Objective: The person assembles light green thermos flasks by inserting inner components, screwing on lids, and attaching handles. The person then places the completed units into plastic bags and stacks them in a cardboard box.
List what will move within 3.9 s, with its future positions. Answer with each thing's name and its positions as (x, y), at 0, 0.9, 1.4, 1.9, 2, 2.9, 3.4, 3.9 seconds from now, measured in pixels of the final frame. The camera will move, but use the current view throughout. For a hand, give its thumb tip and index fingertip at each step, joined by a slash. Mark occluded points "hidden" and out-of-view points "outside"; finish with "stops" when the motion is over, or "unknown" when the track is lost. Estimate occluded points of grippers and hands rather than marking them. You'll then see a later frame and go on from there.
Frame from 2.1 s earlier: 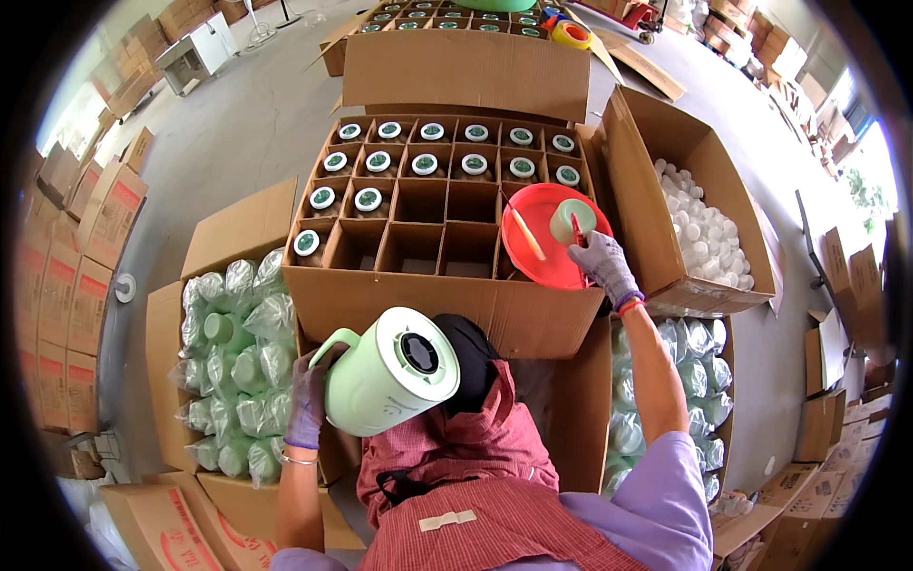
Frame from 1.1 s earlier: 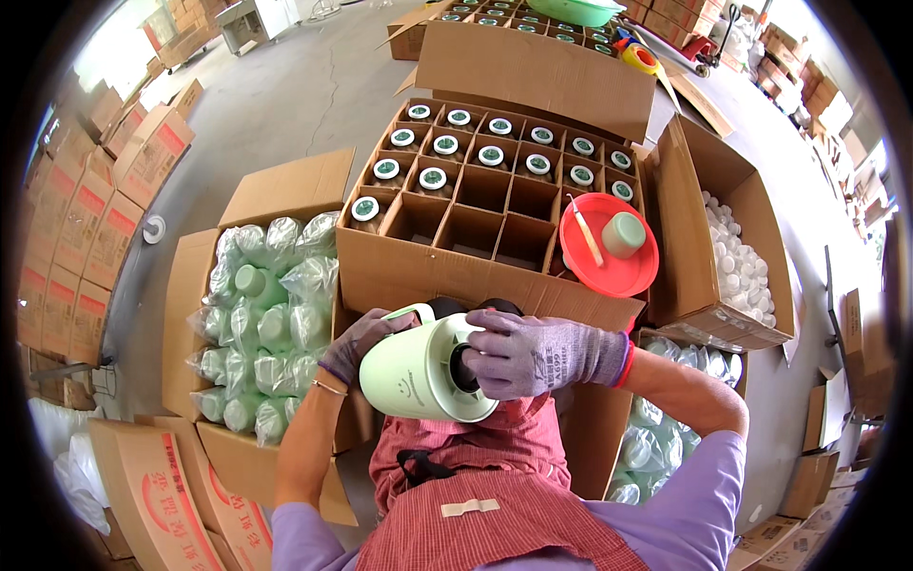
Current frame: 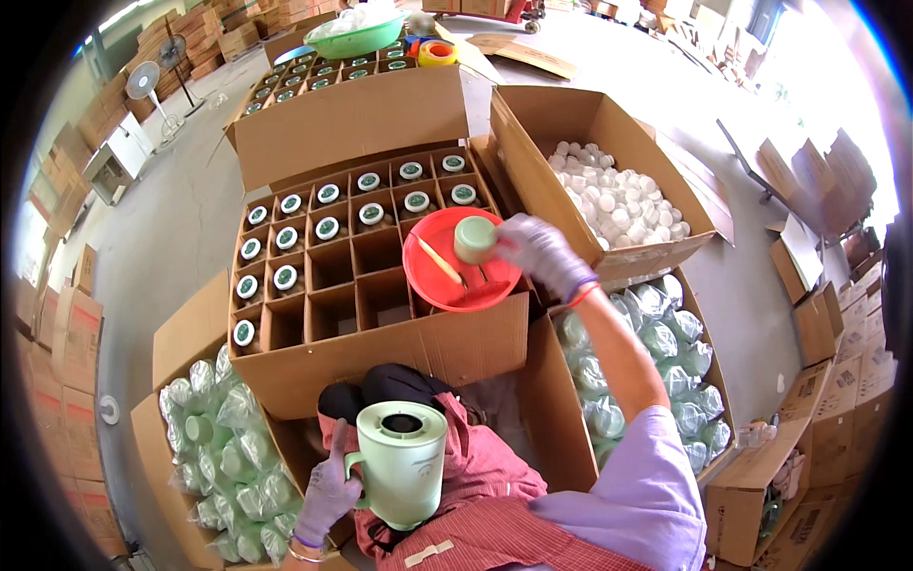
light green thermos flask: (401, 464) (337, 399) (320, 385) (311, 388) (317, 382) (307, 362) (412, 444) (404, 468)
light green cup lid: (475, 238) (475, 238) (475, 238) (475, 238) (475, 238) (369, 346) (341, 393) (330, 433)
white stopper: hidden (603, 217) (392, 367) (371, 368) (387, 354) hidden hidden hidden
left hand: (359, 474)/(344, 422) (317, 449)/(326, 430) (328, 442)/(329, 427) (322, 442)/(327, 427) (323, 435)/(330, 423) (324, 428)/(320, 407) (379, 474)/(365, 444) (213, 404)/(208, 403)
right hand: (514, 243)/(517, 236) (582, 229)/(586, 212) (369, 398)/(385, 310) (358, 384)/(351, 336) (369, 367)/(364, 326) (385, 364)/(384, 298) (368, 364)/(349, 357) (359, 355)/(359, 351)

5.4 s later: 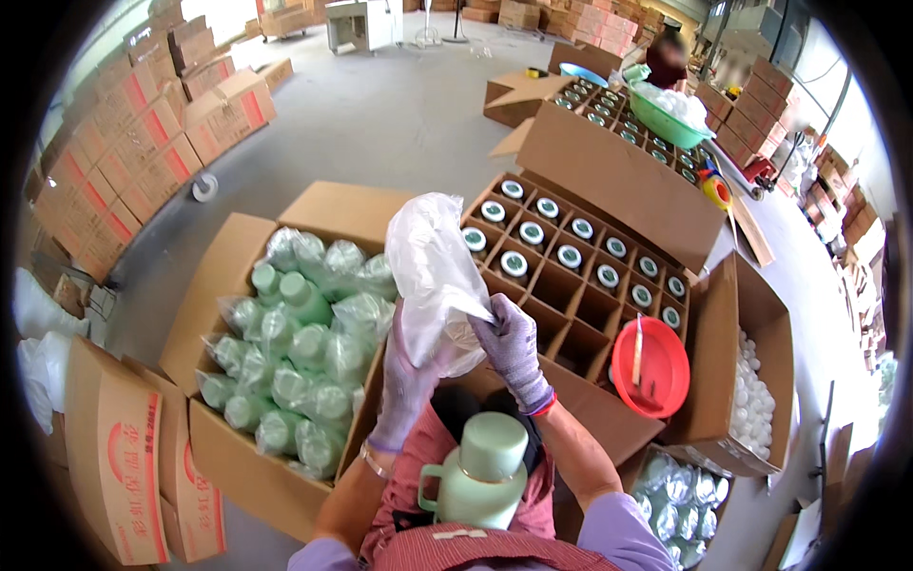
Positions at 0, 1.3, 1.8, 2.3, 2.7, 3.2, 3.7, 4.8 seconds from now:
light green thermos flask: (481, 492) (469, 490) (354, 440) (330, 293) (322, 306) stops
light green thermos flask: (307, 303) (307, 303) (307, 303) (307, 303) (307, 303) (307, 303) (271, 254) (485, 484)
light green cup lid: (494, 444) (485, 435) (290, 408) (326, 284) hidden hidden hidden hidden
light green cup lid: (295, 288) (295, 288) (295, 288) (295, 288) (295, 288) (295, 288) (271, 219) (667, 353)
clear plastic bag: (435, 278) (469, 457) (342, 441) (329, 292) (321, 305) stops
left hand: (430, 344)/(393, 306) (442, 499)/(438, 481) (333, 475)/(343, 459) (310, 313)/(309, 303) (305, 325)/(309, 318) (291, 311)/(288, 312) (246, 266)/(244, 258) (501, 455)/(493, 421)
right hand: (475, 318)/(489, 314) (512, 526)/(513, 507) (431, 453)/(420, 441) (377, 323)/(367, 287) (346, 340)/(338, 320) (406, 372)/(397, 355) (433, 367)/(431, 347) (651, 357)/(678, 354)

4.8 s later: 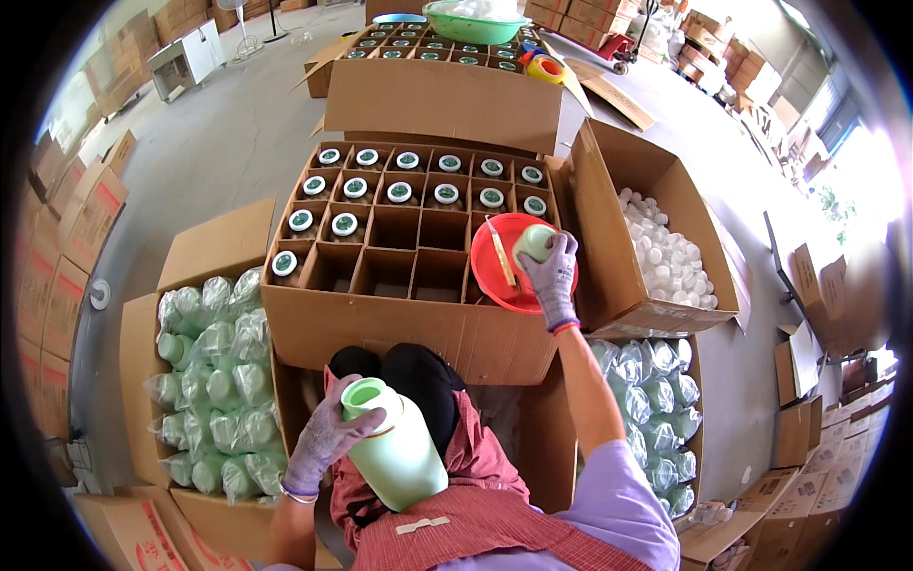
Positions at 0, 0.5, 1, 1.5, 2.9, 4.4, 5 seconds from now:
light green thermos flask: (392, 445) (316, 397) (317, 385) (320, 388) (316, 400) (364, 357) (382, 437)
wooden-handled pick tool: (501, 256) (487, 234) (410, 414) (400, 401) (426, 481) (505, 275) (505, 275)
round green flask base with black center: hidden hidden hidden hidden hidden (412, 302) (375, 408)
left hand: (381, 413)/(366, 383) (337, 435)/(290, 360) (376, 422)/(358, 374) (378, 423)/(366, 376) (366, 435)/(347, 417) (300, 424)/(307, 394) (298, 387)/(321, 373)
right hand: (519, 255)/(548, 240) (485, 236)/(489, 225) (422, 424)/(413, 409) (408, 412)/(411, 403) (383, 469)/(391, 489) (401, 336)/(408, 288) (424, 391)/(421, 374)

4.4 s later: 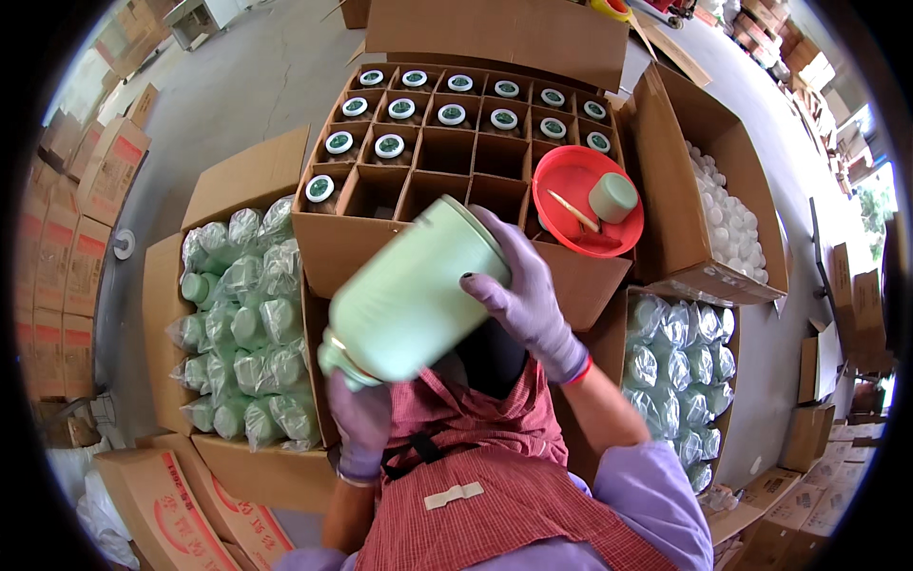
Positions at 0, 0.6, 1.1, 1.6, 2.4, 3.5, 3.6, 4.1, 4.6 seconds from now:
light green thermos flask: (417, 293) (427, 386) (423, 402) (406, 378) (402, 361) (399, 399) (400, 415) (367, 396) (370, 389)
round green flask base with black center: (478, 231) (421, 351) (420, 346) (382, 249) (468, 170) stops
silver glass flask liner: (320, 190) (320, 190) (320, 190) (320, 190) (325, 190) (341, 351) (350, 358) (381, 382) (381, 381)
left hand: (333, 367)/(344, 331) (334, 325)/(362, 309) (412, 396)/(412, 328) (376, 311)/(368, 256) (383, 308)/(403, 297) (335, 374)/(341, 328) (340, 408)/(341, 380) (382, 425)/(369, 397) (388, 398)/(381, 374)
right hand: (466, 271)/(477, 214) (481, 336)/(479, 316) (446, 380)/(436, 313) (390, 263)/(394, 220) (337, 210)/(317, 189) (496, 422)/(495, 371) (481, 446)/(472, 396) (377, 436)/(352, 341) (380, 438)/(347, 338)

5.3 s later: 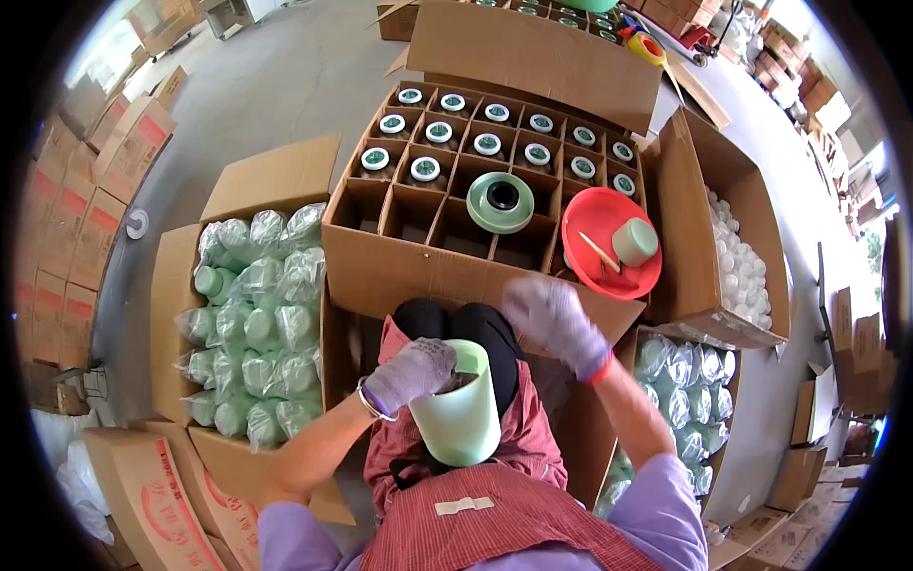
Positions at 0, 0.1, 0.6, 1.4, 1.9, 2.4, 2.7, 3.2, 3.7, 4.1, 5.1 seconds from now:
light green thermos flask: (456, 405) (455, 402) (455, 394) (463, 423) (505, 418) (499, 395) (496, 378) (500, 388) (452, 366) (470, 381) (494, 406)
red-handled pronged wrench: (616, 280) (616, 280) (616, 280) (616, 280) (616, 280) (616, 280) (616, 280) (616, 280) (616, 280) (612, 265) (561, 355)
round green flask base with black center: (501, 201) (501, 201) (431, 246) (461, 374) (556, 392) (567, 393) (563, 380) (550, 363) (476, 337) (486, 350) (541, 396)
left hand: (458, 369)/(435, 356) (464, 372)/(439, 364) (416, 261)/(434, 236) (452, 408)/(465, 360) (457, 383)/(457, 369) (474, 411)/(496, 383) (469, 388)/(497, 369) (460, 367)/(476, 344) (382, 334)/(394, 336) (424, 376)/(419, 346) (438, 375)/(446, 369)
right hand: (503, 352)/(511, 345) (505, 280)/(500, 264) (447, 259)/(450, 223) (445, 343)/(434, 329) (554, 410)/(568, 396) (564, 347)/(541, 336) (553, 336)/(534, 318) (561, 350)/(549, 316) (590, 295)/(590, 285) (610, 273)/(611, 268) (549, 373)/(549, 379)

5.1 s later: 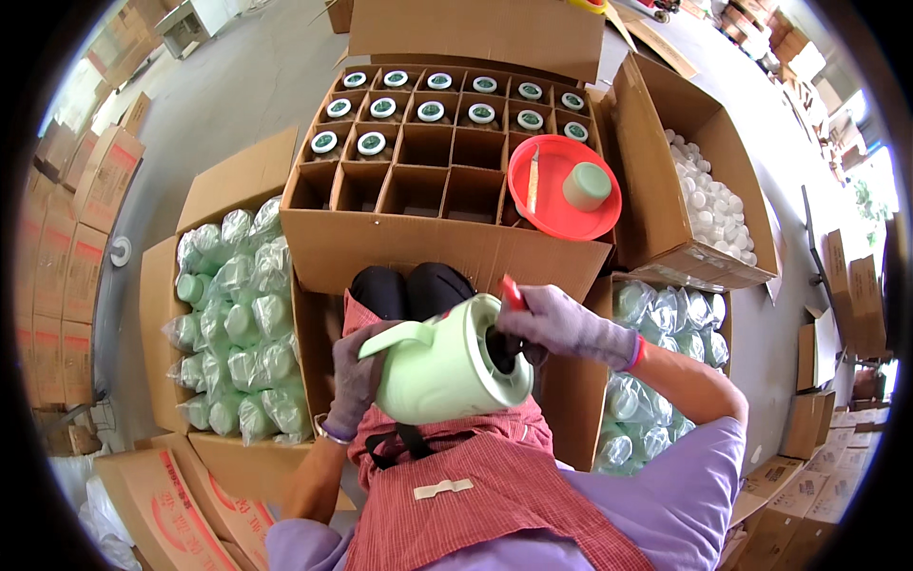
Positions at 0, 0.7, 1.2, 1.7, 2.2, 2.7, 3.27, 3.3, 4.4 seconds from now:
light green thermos flask: (449, 364) (457, 376) (373, 280) (376, 261) (365, 293) (374, 295) (390, 250) (387, 251) (391, 350)
light green cup lid: (586, 186) (586, 186) (586, 186) (586, 186) (586, 186) (586, 186) (572, 153) (560, 149) (399, 290)
red-handled pronged wrench: (512, 303) (555, 211) (565, 220) stops
white stopper: hidden hidden hidden hidden (505, 276) (473, 287) (463, 237) (458, 237) hidden
round green flask base with black center: (501, 350) (477, 347) hidden hidden hidden hidden hidden hidden hidden
silver glass flask liner: hidden hidden (422, 306) (431, 262) (422, 282) hidden hidden hidden hidden
left hand: (392, 339)/(401, 333) (402, 366)/(422, 322) (339, 334)/(353, 324) (350, 324)/(353, 319) (352, 351)/(360, 343) (371, 355)/(383, 349) (368, 316)/(376, 296) (366, 315)/(375, 298) (274, 238)/(264, 234)
right hand: (499, 321)/(503, 330) (564, 207)/(566, 199) (696, 226)/(701, 218) (708, 217)/(714, 200) (482, 303)/(507, 256) (434, 310)/(434, 261) (558, 180)/(575, 138) (552, 180)/(572, 131) (408, 249)/(394, 245)

